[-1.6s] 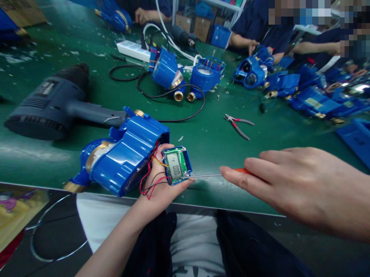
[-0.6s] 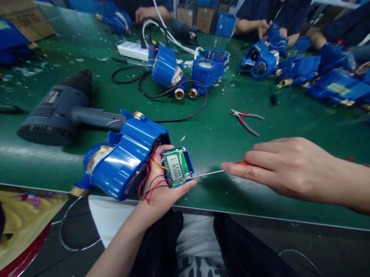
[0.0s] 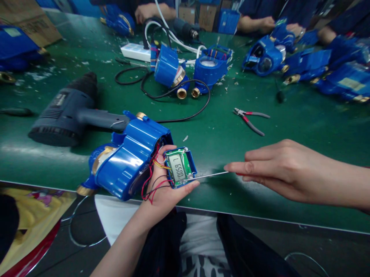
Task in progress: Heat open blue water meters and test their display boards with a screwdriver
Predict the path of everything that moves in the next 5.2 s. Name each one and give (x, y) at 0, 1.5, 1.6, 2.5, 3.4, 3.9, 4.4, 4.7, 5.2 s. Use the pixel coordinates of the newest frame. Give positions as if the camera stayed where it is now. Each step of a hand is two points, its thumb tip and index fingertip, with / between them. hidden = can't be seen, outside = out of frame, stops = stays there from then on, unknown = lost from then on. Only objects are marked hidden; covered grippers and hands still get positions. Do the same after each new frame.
orange-handled screwdriver: (235, 171) (239, 178) (236, 176) (228, 173) (230, 145) stops
left hand: (197, 179)/(176, 149) (194, 178)/(177, 150) (195, 178)/(176, 149) (196, 178)/(177, 149) (195, 180)/(172, 146) (191, 180)/(175, 148) (191, 179)/(174, 145) (185, 184)/(176, 147) (192, 183)/(178, 149)
right hand: (247, 174)/(229, 173) (256, 182)/(238, 182) (252, 178)/(234, 177) (239, 177)/(223, 172) (227, 155)/(221, 149) (176, 175)/(182, 180) (194, 186)/(188, 151) (182, 191)/(176, 147) (180, 189)/(177, 149)

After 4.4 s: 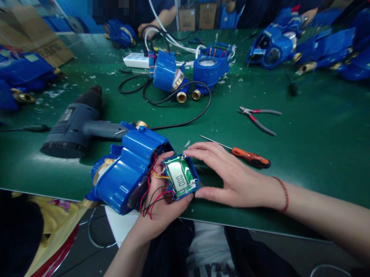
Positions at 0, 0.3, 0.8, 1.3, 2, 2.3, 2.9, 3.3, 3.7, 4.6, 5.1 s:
green LCD display board in blue tray: (180, 176) (181, 178) (183, 178) (183, 177) (184, 178) (181, 174) (179, 173) (184, 167) (184, 154) (90, 211) (114, 205)
blue water meter body with brass fittings: (130, 169) (130, 169) (130, 169) (130, 169) (130, 169) (130, 169) (130, 169) (130, 169) (130, 169) (127, 137) (120, 153)
left hand: (193, 190)/(174, 154) (187, 194)/(175, 155) (194, 194)/(177, 158) (197, 195)/(176, 157) (196, 194)/(177, 155) (192, 196)/(173, 157) (193, 189)/(174, 160) (203, 175)/(168, 152) (197, 189)/(165, 155) (133, 228)/(35, 175) (135, 210)/(94, 177)
right hand: (195, 199)/(188, 160) (184, 203)/(175, 156) (182, 200)/(176, 158) (184, 213)/(179, 152) (205, 184)/(203, 185) (183, 197)/(187, 200) (187, 192)/(191, 204) (204, 169)/(202, 152) (199, 153)/(195, 140) (52, 180)/(72, 181) (225, 155)/(231, 136)

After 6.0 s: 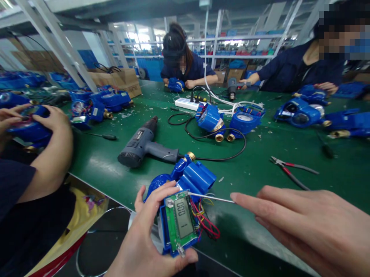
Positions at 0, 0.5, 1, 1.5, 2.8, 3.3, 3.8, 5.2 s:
orange-handled screwdriver: (251, 205) (193, 189) (198, 184) (200, 183) (219, 181) hidden hidden (253, 240)
green LCD display board in blue tray: (180, 221) (180, 221) (180, 224) (179, 224) (181, 225) (185, 227) (192, 228) (199, 251)
blue water meter body with brass fittings: (186, 180) (186, 180) (186, 180) (186, 180) (186, 180) (186, 180) (186, 180) (178, 190)
left hand: (194, 242)/(177, 192) (196, 246)/(176, 193) (200, 256)/(174, 195) (193, 262)/(172, 192) (198, 252)/(180, 196) (194, 243)/(181, 194) (197, 240)/(194, 198) (198, 262)/(195, 223)
right hand: (262, 221)/(229, 203) (185, 204)/(190, 199) (194, 198)/(201, 205) (196, 197)/(199, 203) (208, 193)/(208, 195) unknown

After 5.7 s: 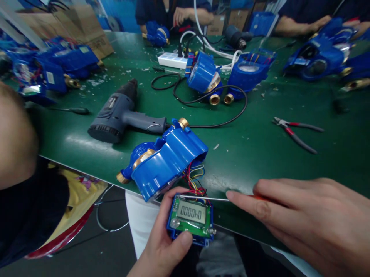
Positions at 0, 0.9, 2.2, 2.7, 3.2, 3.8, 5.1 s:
orange-handled screwdriver: (249, 202) (240, 193) (235, 195) (234, 197) (219, 200) (239, 167) (237, 161)
green LCD display board in blue tray: (191, 218) (187, 217) (181, 217) (179, 215) (183, 215) (225, 181) (218, 171)
blue water meter body with brass fittings: (166, 162) (166, 162) (166, 162) (166, 162) (166, 162) (161, 161) (167, 154)
left hand: (192, 229)/(186, 192) (187, 218)/(182, 191) (175, 214)/(177, 190) (175, 208)/(178, 186) (183, 219)/(173, 186) (225, 224)/(213, 188) (229, 190)/(207, 154)
right hand: (274, 208)/(233, 201) (266, 199)/(232, 198) (264, 213)/(226, 199) (260, 224)/(231, 210) (229, 200)/(212, 192) (230, 214)/(233, 166) (229, 185)/(226, 158)

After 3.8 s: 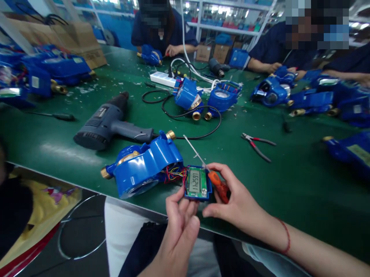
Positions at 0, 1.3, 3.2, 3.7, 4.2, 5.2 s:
orange-handled screwdriver: (209, 172) (209, 167) (211, 174) (193, 199) (184, 213) (207, 230)
green LCD display board in blue tray: (198, 183) (194, 175) (193, 179) (178, 200) (167, 213) (163, 216)
left hand: (194, 216)/(188, 189) (202, 191)/(187, 162) (195, 200)/(189, 184) (159, 204)/(166, 187) (183, 241)/(157, 197) (165, 226)/(155, 194)
right hand: (199, 209)/(206, 171) (202, 187)/(200, 164) (210, 189)/(205, 171) (183, 214)/(195, 192) (177, 230)/(188, 208) (224, 235)/(201, 220)

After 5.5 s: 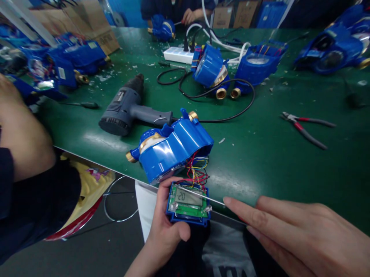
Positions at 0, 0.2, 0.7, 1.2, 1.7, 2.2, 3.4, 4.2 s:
orange-handled screwdriver: (242, 212) (240, 207) (236, 201) (231, 200) (228, 205) (226, 204) (229, 191) (224, 179)
green LCD display board in blue tray: (189, 204) (188, 204) (185, 205) (183, 204) (185, 202) (186, 199) stops
left hand: (196, 213)/(180, 180) (193, 215)/(181, 177) (197, 220)/(184, 179) (196, 211)/(183, 181) (197, 206)/(183, 181) (196, 203)/(183, 182) (193, 201)/(179, 180) (193, 200)/(179, 180)
right hand: (268, 225)/(229, 205) (266, 220)/(225, 201) (269, 220)/(222, 196) (263, 216)/(217, 194) (260, 222)/(218, 197) (246, 216)/(226, 212) (239, 192)/(211, 187) (232, 194)/(213, 182)

